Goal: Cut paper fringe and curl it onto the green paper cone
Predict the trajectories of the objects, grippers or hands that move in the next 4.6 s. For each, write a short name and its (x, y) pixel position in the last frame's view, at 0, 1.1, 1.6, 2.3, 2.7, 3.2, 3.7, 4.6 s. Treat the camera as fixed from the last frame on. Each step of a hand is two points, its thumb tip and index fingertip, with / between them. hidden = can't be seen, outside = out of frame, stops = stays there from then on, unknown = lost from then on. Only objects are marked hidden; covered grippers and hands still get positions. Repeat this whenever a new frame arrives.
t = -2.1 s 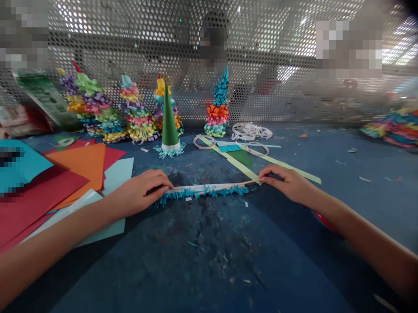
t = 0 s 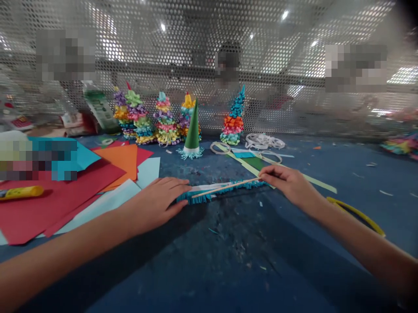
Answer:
blue fringed paper strip: (219, 188) (207, 188) (240, 183) (243, 183) (241, 183) (239, 179) (242, 181) (222, 187)
thin wooden stick: (229, 187) (253, 192) (252, 189) (253, 189) (251, 188) (254, 186) (254, 187) (246, 196)
left hand: (187, 203)/(193, 192) (201, 204)/(198, 204) (206, 206)/(201, 202) (205, 194)/(202, 195) (203, 192)/(200, 194) (198, 187)/(201, 190) (197, 184)/(203, 182) (184, 207)/(188, 199)
right hand: (258, 176)/(258, 178) (209, 200)/(208, 203) (208, 195)/(208, 199) (208, 194)/(211, 197) (209, 193)/(209, 194) (209, 188)/(211, 186) (207, 184)/(209, 185) (274, 192)/(271, 196)

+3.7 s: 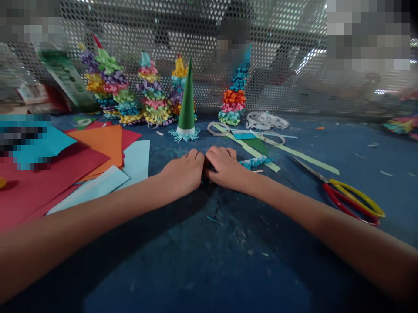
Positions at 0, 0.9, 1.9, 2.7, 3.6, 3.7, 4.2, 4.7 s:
blue fringed paper strip: (243, 164) (222, 172) (224, 170) (223, 170) (227, 170) (228, 170) (256, 162) (254, 162)
thin wooden stick: (256, 171) (247, 180) (227, 177) (230, 176) (232, 176) (233, 176) (219, 176) hidden
left hand: (193, 169)/(199, 167) (179, 195)/(184, 186) (201, 193)/(196, 176) (203, 191)/(192, 177) (210, 188)/(205, 183) (214, 186)/(209, 183) (212, 176)/(211, 178) (218, 185)/(209, 181)
right hand: (204, 169)/(207, 169) (278, 175)/(274, 180) (254, 175)/(252, 178) (262, 172)/(259, 175) (251, 172)/(248, 176) (250, 172)/(246, 176) (220, 175)/(220, 181) (221, 171)/(217, 178)

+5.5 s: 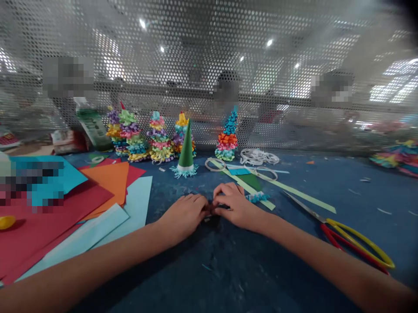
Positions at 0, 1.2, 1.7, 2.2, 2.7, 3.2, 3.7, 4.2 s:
blue fringed paper strip: (251, 198) (215, 202) (216, 202) (223, 215) (225, 215) (239, 209) stops
thin wooden stick: hidden (228, 202) (260, 177) (216, 226) (217, 229) (210, 231) (212, 226) (212, 230)
left hand: (204, 209)/(205, 211) (172, 224)/(180, 218) (169, 231)/(181, 222) (170, 218)/(177, 214) (189, 245)/(186, 239) (193, 239)/(190, 242) (203, 251)/(194, 234) (197, 230)/(193, 233)
right hand: (213, 211)/(214, 213) (241, 198)/(241, 198) (272, 182)/(273, 185) (244, 226)/(245, 231) (240, 227)/(243, 231) (203, 235)/(203, 238) (202, 228)/(202, 235) (200, 238)/(204, 236)

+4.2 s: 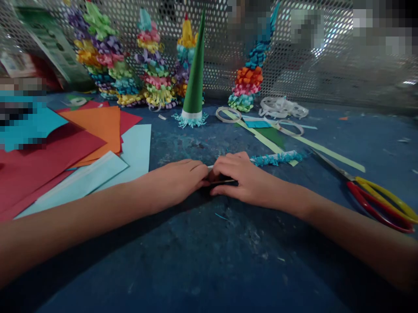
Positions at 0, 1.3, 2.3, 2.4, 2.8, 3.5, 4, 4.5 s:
blue fringed paper strip: (257, 161) (258, 161) (253, 160) (254, 160) (260, 159) (253, 160) (254, 150) (249, 153)
thin wooden stick: (223, 182) (225, 181) hidden hidden hidden hidden hidden (256, 165)
left hand: (205, 182)/(201, 185) (204, 176)/(199, 179) (200, 181)/(196, 181) (200, 181)/(196, 182) (197, 174)/(198, 178) (200, 186)/(194, 180) (195, 176)/(193, 178) (201, 185)/(193, 179)
right hand: (210, 190)/(214, 187) (208, 186)/(210, 183) (211, 177)/(211, 182) (210, 177)/(210, 181) (209, 177)/(209, 180) (208, 175)/(208, 178) (209, 171)/(208, 177) (211, 173)/(209, 178)

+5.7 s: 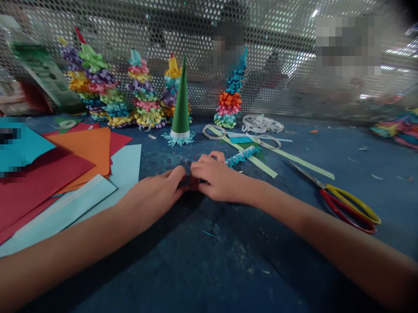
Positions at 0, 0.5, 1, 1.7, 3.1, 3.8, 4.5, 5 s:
blue fringed paper strip: (231, 162) (214, 168) (221, 178) (232, 191) (253, 194) (252, 195) (251, 196) (256, 196)
thin wooden stick: (239, 172) (201, 181) (215, 195) (227, 222) (240, 205) (244, 203) (243, 207) (245, 215)
left hand: (180, 186)/(179, 187) (183, 181)/(181, 186) (171, 184)/(178, 187) (220, 221)/(215, 194) (219, 200)/(219, 172) (210, 198)/(216, 183) (209, 201)/(216, 189) (226, 234)/(220, 225)
right hand: (198, 183)/(198, 189) (205, 172)/(201, 170) (240, 179)/(235, 184) (262, 198)/(250, 201) (283, 213)/(270, 207) (283, 203)/(268, 199) (287, 204)/(274, 202) (279, 206)/(267, 206)

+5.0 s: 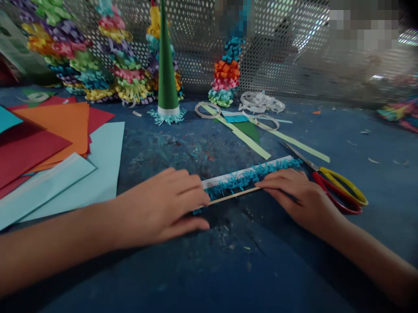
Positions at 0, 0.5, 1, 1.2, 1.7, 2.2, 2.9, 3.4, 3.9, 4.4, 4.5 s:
blue fringed paper strip: (243, 177) (243, 179) (251, 174) (250, 174) (252, 175) (253, 173) (255, 171) (265, 170) (262, 171) stops
thin wooden stick: (232, 197) (224, 201) (266, 188) (268, 189) (269, 189) (266, 187) (274, 188) (267, 183) (266, 184) (270, 184) (270, 184)
left hand: (207, 214)/(204, 205) (207, 207)/(200, 215) (207, 215)/(199, 213) (205, 208)/(204, 207) (199, 208)/(204, 212) (202, 204)/(203, 209) (212, 211)/(203, 206) (200, 196)/(202, 205) (197, 194)/(199, 199) (190, 189)/(197, 192) (193, 186)/(200, 186)
right hand: (267, 188)/(254, 188) (246, 204)/(232, 199) (219, 197)/(218, 208) (218, 196)/(216, 206) (217, 198)/(215, 205) (219, 194)/(216, 204) (218, 196)/(218, 203) (219, 190)/(215, 197) (217, 192)/(218, 200) (215, 188)/(217, 197) (214, 189)/(215, 196)

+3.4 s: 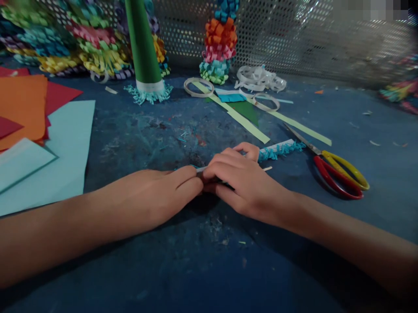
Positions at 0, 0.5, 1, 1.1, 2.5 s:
thin wooden stick: (266, 170) (265, 170) (269, 170) (269, 171) (223, 173)
left hand: (186, 187)/(190, 197) (184, 185)/(187, 190) (175, 179)/(185, 182) (177, 176)/(187, 176) (185, 185)/(185, 189)
right hand: (210, 180)/(205, 188) (207, 182)/(208, 191) (206, 177)/(207, 187) (204, 178)/(206, 186) (202, 175)/(203, 178)

